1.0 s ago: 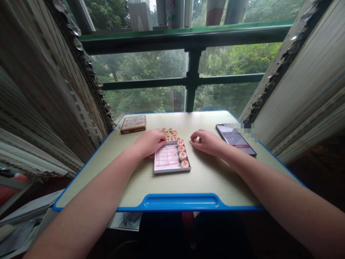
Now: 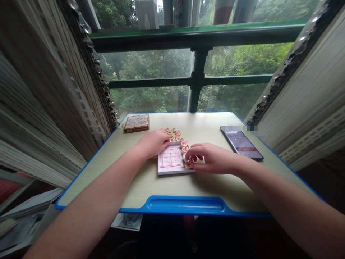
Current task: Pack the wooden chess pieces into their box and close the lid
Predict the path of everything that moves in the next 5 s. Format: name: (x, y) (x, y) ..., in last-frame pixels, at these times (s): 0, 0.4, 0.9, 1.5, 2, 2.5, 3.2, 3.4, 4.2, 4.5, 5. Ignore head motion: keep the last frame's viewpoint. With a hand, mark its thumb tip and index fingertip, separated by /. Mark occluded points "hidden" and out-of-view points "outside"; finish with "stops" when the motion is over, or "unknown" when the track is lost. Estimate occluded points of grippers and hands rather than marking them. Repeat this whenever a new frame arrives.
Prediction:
left hand: (170, 141)/(167, 146) (170, 141)/(165, 146) (181, 151)/(178, 149) (185, 157)/(183, 152) (185, 156)/(182, 153) (182, 154)/(180, 152) (164, 126)/(166, 127) (157, 116)/(159, 118) (168, 132)/(168, 132) stops
right hand: (193, 166)/(188, 165) (192, 166)/(188, 165) (191, 166)/(188, 165) (193, 163)/(191, 162) (195, 150)/(193, 153) (194, 151)/(193, 154) (190, 142)/(188, 142) (193, 137)/(186, 136) (186, 143)/(178, 137) stops

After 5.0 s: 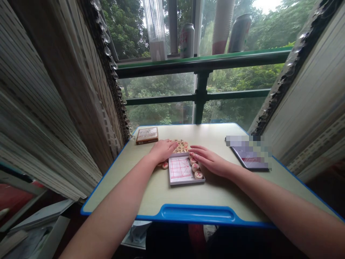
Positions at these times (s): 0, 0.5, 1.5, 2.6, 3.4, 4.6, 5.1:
round wooden chess piece with red character: hidden hidden hidden (184, 151) (186, 167) (187, 172) (187, 172)
left hand: (177, 143)/(176, 145) (178, 144)/(177, 145) (181, 149)/(181, 149) (188, 154)/(187, 147) (185, 171)/(187, 170) (167, 144)/(169, 145) (165, 148)/(169, 145)
right hand: (193, 155)/(186, 151) (194, 154)/(188, 152) (197, 152)/(191, 153) (202, 178)/(196, 178) (203, 178)/(199, 179) (199, 151)/(199, 152) (191, 143)/(187, 144)

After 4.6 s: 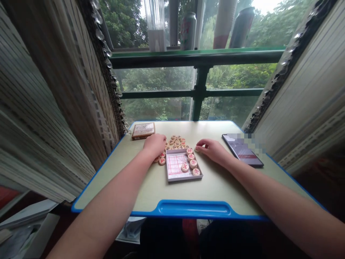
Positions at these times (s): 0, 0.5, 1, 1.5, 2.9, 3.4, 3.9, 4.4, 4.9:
round wooden chess piece with red character: hidden hidden hidden (176, 139) (184, 150) (184, 151) (184, 154) stops
round wooden chess piece with red character: hidden hidden (187, 141) (197, 150) stops
left hand: (165, 140)/(166, 141) (162, 143)/(167, 141) (166, 142)/(166, 145) (179, 140)/(178, 140) (187, 151)/(184, 152) (187, 152)/(186, 148) (187, 154)/(188, 146) (188, 157)/(188, 151) (189, 157)/(184, 156)
right hand: (197, 147)/(197, 148) (189, 139)/(185, 140) (186, 139)/(187, 140) (190, 134)/(189, 129) (201, 172)/(195, 173) (199, 172)/(196, 173) (199, 173)/(196, 173) (201, 168)/(199, 171) (201, 166)/(200, 170)

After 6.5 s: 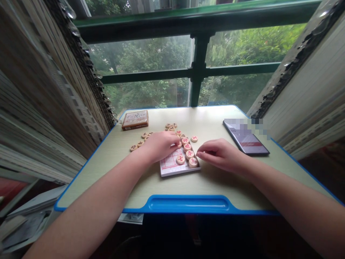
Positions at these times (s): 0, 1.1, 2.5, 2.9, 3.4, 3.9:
right hand: (197, 154)/(198, 159) (197, 153)/(200, 158) (201, 147)/(198, 150) stops

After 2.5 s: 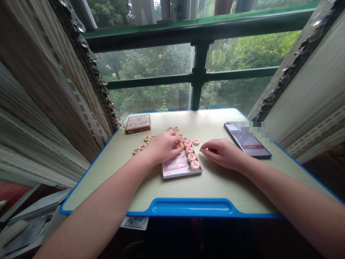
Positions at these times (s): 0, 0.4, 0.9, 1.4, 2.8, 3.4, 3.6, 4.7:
round wooden chess piece with red character: (196, 142) (196, 142) (196, 142) (196, 142) (202, 146) (200, 147) (201, 145) (197, 146)
left hand: (182, 148)/(179, 146) (182, 147)/(181, 146) (182, 147)/(180, 144) (183, 147)/(180, 146) (181, 147)/(177, 147) (182, 147)/(178, 146) (182, 148)/(178, 146) (195, 151)/(196, 143)
right hand: (202, 150)/(200, 153) (203, 151)/(200, 153) (203, 151)/(200, 153) (203, 152)/(200, 154) (203, 149)/(202, 150) (202, 150)/(202, 151) (202, 148)/(201, 149) (200, 150)/(198, 142)

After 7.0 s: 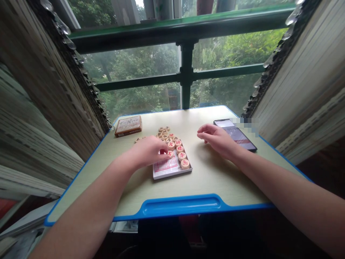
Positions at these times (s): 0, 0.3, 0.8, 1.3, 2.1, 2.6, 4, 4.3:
left hand: (170, 155)/(165, 157) (172, 155)/(169, 156) (171, 154)/(169, 156) (172, 154)/(170, 155) (173, 150)/(168, 152) (150, 142)/(148, 150) (161, 135)/(156, 142) (162, 137)/(159, 143)
right hand: (197, 134)/(197, 134) (197, 134)/(197, 134) (197, 134)/(197, 134) (198, 132)/(197, 133) (197, 132)/(198, 134) (189, 143)/(184, 139) (183, 132)/(183, 133) (181, 133)/(180, 132)

